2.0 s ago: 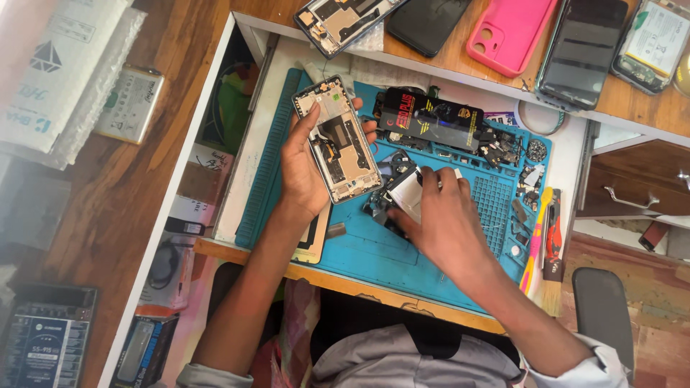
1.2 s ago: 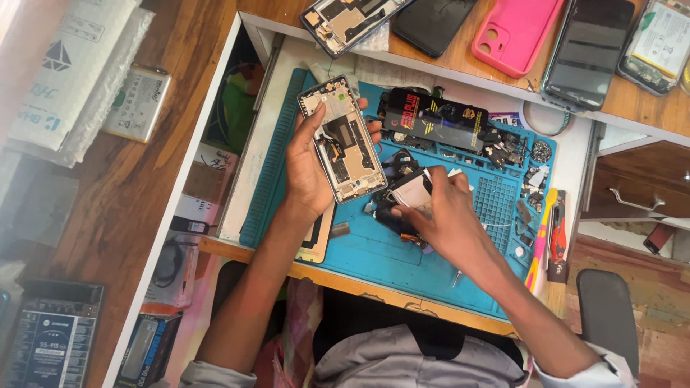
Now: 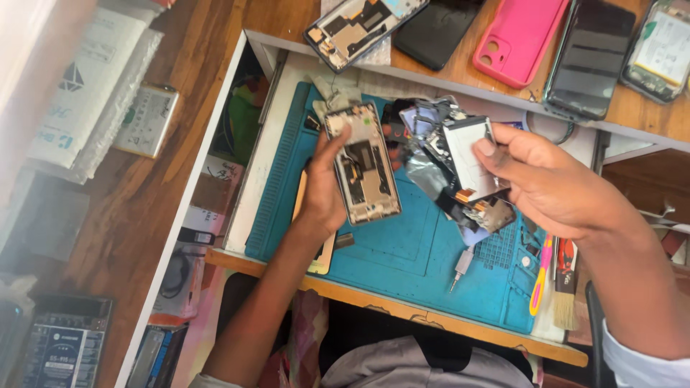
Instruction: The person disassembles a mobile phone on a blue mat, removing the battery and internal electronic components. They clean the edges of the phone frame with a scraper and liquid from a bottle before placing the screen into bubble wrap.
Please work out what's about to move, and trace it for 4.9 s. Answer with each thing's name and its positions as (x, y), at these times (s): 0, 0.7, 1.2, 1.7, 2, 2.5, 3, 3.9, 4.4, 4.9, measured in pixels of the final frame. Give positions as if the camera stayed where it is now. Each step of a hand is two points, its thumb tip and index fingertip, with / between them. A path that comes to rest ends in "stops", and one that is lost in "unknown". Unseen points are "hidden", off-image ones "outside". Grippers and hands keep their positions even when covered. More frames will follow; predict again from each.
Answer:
phone screen assembly with green sticker: (362, 164) (383, 178) (383, 176) (384, 175) (386, 179) (387, 178) (386, 179) stops
bunch of battery and phone components: (458, 167) outside outside outside outside outside stops
phone midframe with blue patch: (361, 24) (361, 24) (361, 24) (361, 24) (361, 24) (361, 24) (361, 24) (361, 24) (374, 4) outside
left hand: (346, 128)/(363, 119) (375, 138)/(389, 131) (375, 139)/(385, 134) (376, 137)/(389, 131) (378, 139)/(393, 133) (377, 140)/(389, 132) (378, 139)/(392, 131) (375, 140)/(386, 131) stops
right hand: (486, 145)/(462, 149) outside outside outside outside outside (305, 21)/(301, 23) outside (346, 63)/(357, 55) (386, 34)/(379, 0)

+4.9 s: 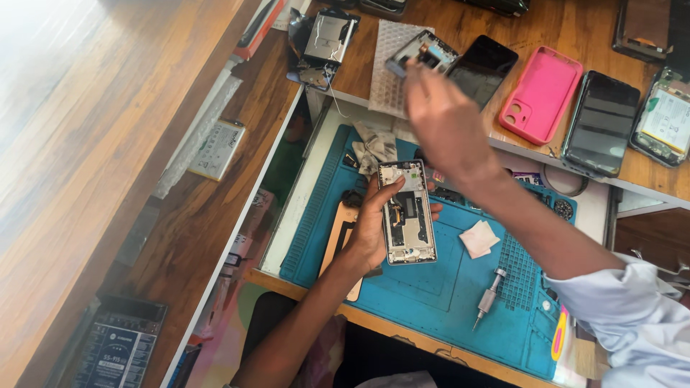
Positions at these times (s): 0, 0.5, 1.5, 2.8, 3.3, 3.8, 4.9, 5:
phone screen assembly with green sticker: (408, 212) (409, 212) (408, 214) (417, 204) (426, 207) (409, 189) (412, 196) (412, 195)
phone midframe with blue patch: (423, 56) (386, 46) (329, 31) (340, 61) stops
bubble wrap pouch: (397, 67) (397, 67) (397, 67) (454, 230) (544, 221) (501, 232) (461, 230) (462, 230)
left hand: (402, 179)/(411, 171) (402, 178)/(412, 170) (403, 178)/(410, 169) (435, 215)/(403, 146) (451, 232)/(400, 148) (422, 195)/(387, 136) (404, 190)/(408, 170) (400, 185)/(400, 170)
right hand: (419, 88)/(415, 63) (465, 4)/outside (312, 87)/(313, 61) (495, 308)/(468, 259) (511, 272)/(557, 177) (483, 266)/(503, 215) (435, 262)/(472, 192) (437, 263)/(474, 191)

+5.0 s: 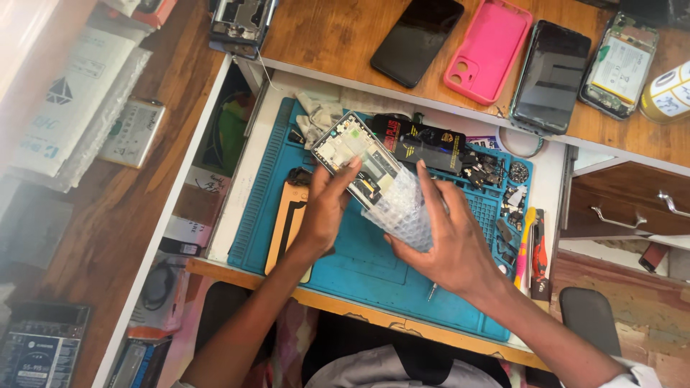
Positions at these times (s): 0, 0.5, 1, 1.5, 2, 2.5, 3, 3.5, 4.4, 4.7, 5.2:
phone screen assembly with green sticker: (367, 170) (379, 168) (387, 170) (405, 177) (410, 180) (420, 175) (416, 174) (413, 177) (406, 185) stops
bubble wrap pouch: (404, 210) (422, 203) (423, 202) (431, 202) (438, 202) (448, 196) (446, 196) (439, 197) (435, 205) stops
left hand: (351, 161)/(354, 144) (373, 181)/(359, 157) (359, 159)/(361, 159) (404, 218)/(398, 185) (405, 214)/(399, 198) (403, 207)/(400, 192) (396, 199)/(395, 190) (385, 183)/(389, 178) (384, 179)/(386, 180) stops
right hand: (392, 242)/(427, 163) (406, 235)/(445, 157) (411, 231)/(451, 157) (405, 229)/(447, 155) (406, 224)/(459, 156) (425, 207)/(479, 151) (427, 211)/(472, 155) (424, 220)/(461, 154) (415, 237)/(451, 161) (416, 242)/(450, 162) (415, 241)/(447, 165)

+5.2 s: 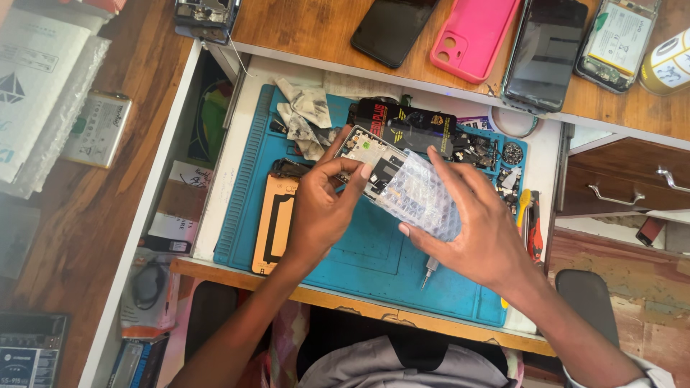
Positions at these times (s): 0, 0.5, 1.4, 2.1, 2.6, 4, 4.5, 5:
phone screen assembly with green sticker: (392, 179) (396, 174) (393, 172) (405, 179) (405, 192) (465, 209) (472, 194) (453, 168)
bubble wrap pouch: (423, 197) (426, 193) (425, 197) (429, 198) (429, 212) (465, 209) (472, 194) (451, 169)
left hand: (368, 170)/(373, 174) (362, 163)/(371, 175) (367, 176)/(363, 173) (347, 177)/(341, 121) (360, 211)/(353, 142) (392, 186)/(394, 147) (428, 257)/(420, 247) (397, 200)/(388, 186)
right hand: (404, 233)/(435, 152) (406, 229)/(441, 145) (406, 230)/(445, 145) (405, 230)/(450, 147) (405, 253)/(438, 159) (525, 173)/(431, 150) (512, 166)/(449, 163) (477, 184)/(478, 160)

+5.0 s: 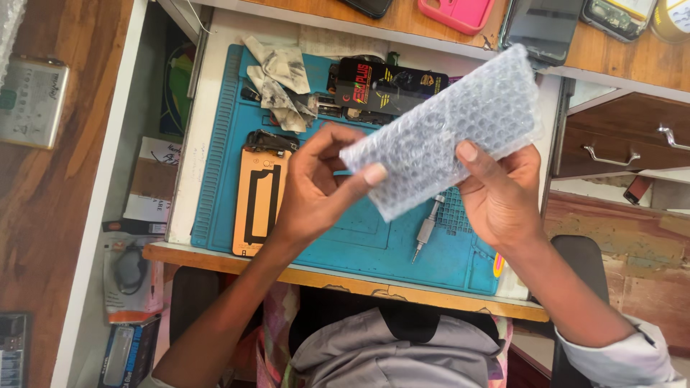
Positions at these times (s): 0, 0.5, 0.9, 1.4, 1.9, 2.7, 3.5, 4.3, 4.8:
phone screen assembly with green sticker: (444, 131) (444, 132) (440, 138) (435, 143) (399, 175) (374, 179) (410, 141) (437, 123) (384, 148)
bubble wrap pouch: (442, 133) (443, 133) (439, 139) (434, 144) (397, 176) (369, 180) (347, 163) (308, 142) (345, 155)
left hand: (380, 170)/(371, 155) (391, 183)/(383, 147) (391, 189)/(381, 147) (382, 184)/(382, 148) (411, 247)/(369, 122) (390, 223)/(361, 129) (376, 214)/(341, 129) (328, 200)/(286, 89) (367, 214)/(328, 99)
right hand: (471, 150)/(472, 122) (484, 143)/(473, 124) (486, 137)/(474, 120) (483, 134)/(462, 123) (453, 166)/(435, 146) (466, 172)/(449, 140) (504, 117)/(484, 111) (536, 113)/(519, 114) (491, 143)/(459, 120)

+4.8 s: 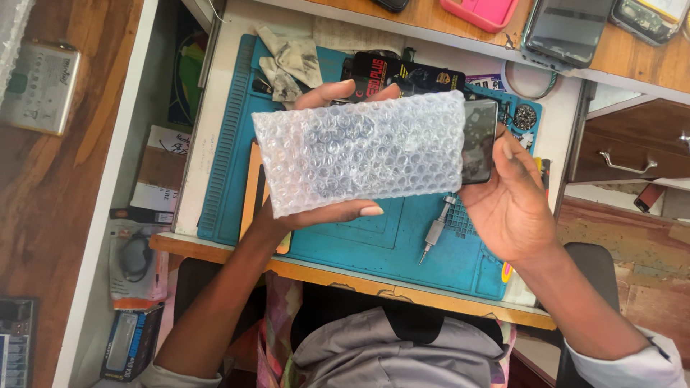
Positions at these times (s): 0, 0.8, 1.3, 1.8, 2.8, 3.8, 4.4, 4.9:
phone screen assembly with green sticker: (399, 148) (368, 150) (355, 175) (343, 159) (359, 166) outside outside outside
bubble wrap pouch: (360, 153) (355, 147) (338, 160) (340, 157) (356, 168) outside outside outside
left hand: (380, 213)/(346, 96) (369, 165)/(350, 96) (343, 180)/(364, 73) (379, 205)/(392, 94) (410, 208)/(402, 119) (385, 175)/(396, 161) (378, 161)/(391, 145) (398, 194)/(407, 178)
right hand: (507, 146)/(475, 122) (447, 194)/(464, 168) (428, 209)/(420, 211) (430, 194)/(447, 177) (440, 164)/(423, 141) outside outside (476, 157)/(483, 117)

